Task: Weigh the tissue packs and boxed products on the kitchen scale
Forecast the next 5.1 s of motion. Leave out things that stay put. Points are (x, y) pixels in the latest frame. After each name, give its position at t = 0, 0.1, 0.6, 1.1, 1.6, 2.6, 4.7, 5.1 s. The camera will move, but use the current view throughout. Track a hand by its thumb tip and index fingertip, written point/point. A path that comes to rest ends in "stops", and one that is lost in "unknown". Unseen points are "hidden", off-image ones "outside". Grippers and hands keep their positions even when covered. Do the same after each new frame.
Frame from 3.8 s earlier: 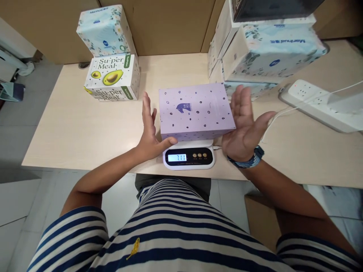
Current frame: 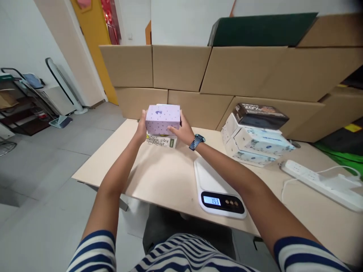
dark brown oat crisp box: (260, 116) (260, 116) (260, 116) (260, 116) (260, 116) (260, 116) (236, 167) (235, 166)
left hand: (144, 106)/(160, 107) (147, 110)/(158, 113) (153, 113)/(155, 113) (151, 116)/(146, 111) (209, 151)/(203, 136) (213, 144)/(210, 149) (214, 179)/(214, 156) (211, 177)/(214, 156)
right hand: (164, 126)/(176, 104) (164, 129)/(174, 110) (166, 129)/(172, 116) (176, 126)/(181, 111) (311, 152)/(332, 147) (235, 166)/(234, 164) (274, 176)/(261, 172) (267, 174)/(257, 177)

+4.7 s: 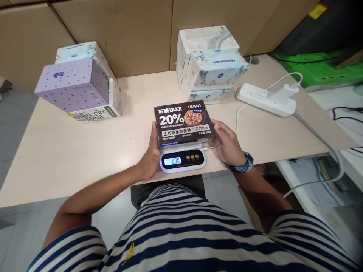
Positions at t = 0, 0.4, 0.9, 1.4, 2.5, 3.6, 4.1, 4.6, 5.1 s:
dark brown oat crisp box: (184, 123) (183, 123) (184, 124) (184, 124) (185, 127) (185, 126) (187, 124) (158, 116) (54, 78)
left hand: (154, 154)/(154, 123) (151, 153)/(154, 124) (152, 150)/(153, 121) (154, 151)/(156, 121) (158, 157)/(155, 125) (150, 149)/(154, 122) (145, 144)/(149, 116) (115, 188)/(107, 126) (24, 71)/(24, 61)
right hand: (214, 124)/(206, 120) (208, 124)/(203, 127) (209, 121)/(205, 134) (210, 123)/(205, 133) (207, 127)/(209, 134) (208, 126)/(206, 121) (214, 124)/(212, 117) (218, 137)/(199, 95) (40, 71)/(61, 60)

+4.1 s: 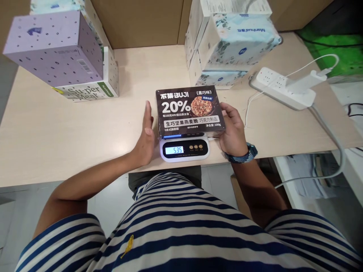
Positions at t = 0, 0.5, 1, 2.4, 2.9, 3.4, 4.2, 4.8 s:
dark brown oat crisp box: (190, 111) (163, 90) (18, 31) (0, 2) stops
Manhua floral tissue pack: (240, 41) (240, 41) (240, 41) (240, 41) (240, 41) (225, 24) (190, 116) (191, 117)
left hand: (143, 129)/(150, 97) (106, 181)/(94, 99) outside outside (193, 23)/(183, 32) (151, 117)/(165, 47) unknown
right hand: (222, 111)/(219, 104) (247, 123)/(223, 64) outside/(29, 3) unknown

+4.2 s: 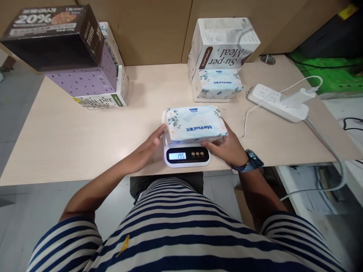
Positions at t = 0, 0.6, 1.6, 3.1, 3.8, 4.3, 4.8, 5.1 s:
Manhua floral tissue pack: (195, 125) (196, 126) (195, 125) (93, 117) (101, 110) stops
Manhua floral tissue pack: (218, 84) (218, 84) (218, 84) (218, 84) (218, 84) (201, 103) (194, 112) (194, 112)
right hand: (200, 145)/(212, 112) (202, 148)/(211, 123) (205, 145)/(211, 123) (114, 130)/(104, 109) (245, 79)/(245, 67) (237, 109)/(223, 98) (238, 94)/(214, 100) (253, 98)/(233, 84)

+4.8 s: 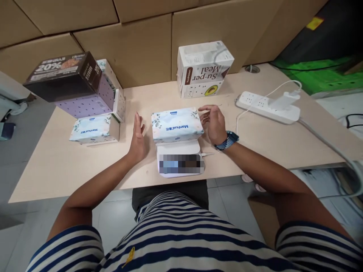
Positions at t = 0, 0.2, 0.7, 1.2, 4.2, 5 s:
white and brown Super Meal box: (204, 63) (204, 63) (204, 63) (204, 63) (182, 109) (179, 126)
left hand: (136, 136)/(136, 112) (131, 132)/(139, 113) (135, 130)/(143, 114) (135, 131)/(144, 115) (137, 134)/(159, 112) (128, 137)/(139, 122)
right hand: (217, 106)/(200, 111) (234, 107)/(217, 95) (241, 110)/(219, 105) (236, 110)/(215, 106) (218, 147)/(212, 114) (223, 106)/(228, 99)

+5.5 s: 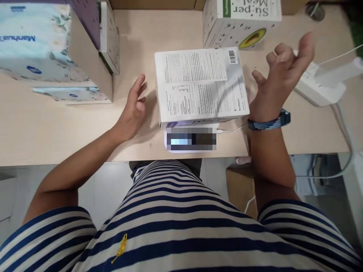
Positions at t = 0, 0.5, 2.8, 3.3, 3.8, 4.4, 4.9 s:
white and brown Super Meal box: (201, 87) (126, 137) (66, 121) (66, 121) (66, 121) (66, 121) hidden
avocado Super Meal box: (241, 21) (241, 21) (201, 87) (204, 77) (204, 77) (202, 77) outside
left hand: (142, 104)/(149, 77) (115, 188)/(106, 162) (142, 133)/(168, 86) (137, 142)/(142, 94) (146, 154)/(144, 104) (138, 119)/(158, 89) outside
right hand: (279, 58)/(296, 29) (168, 185)/(178, 72) (265, 69)/(244, 102) (298, 47)/(264, 96) unknown

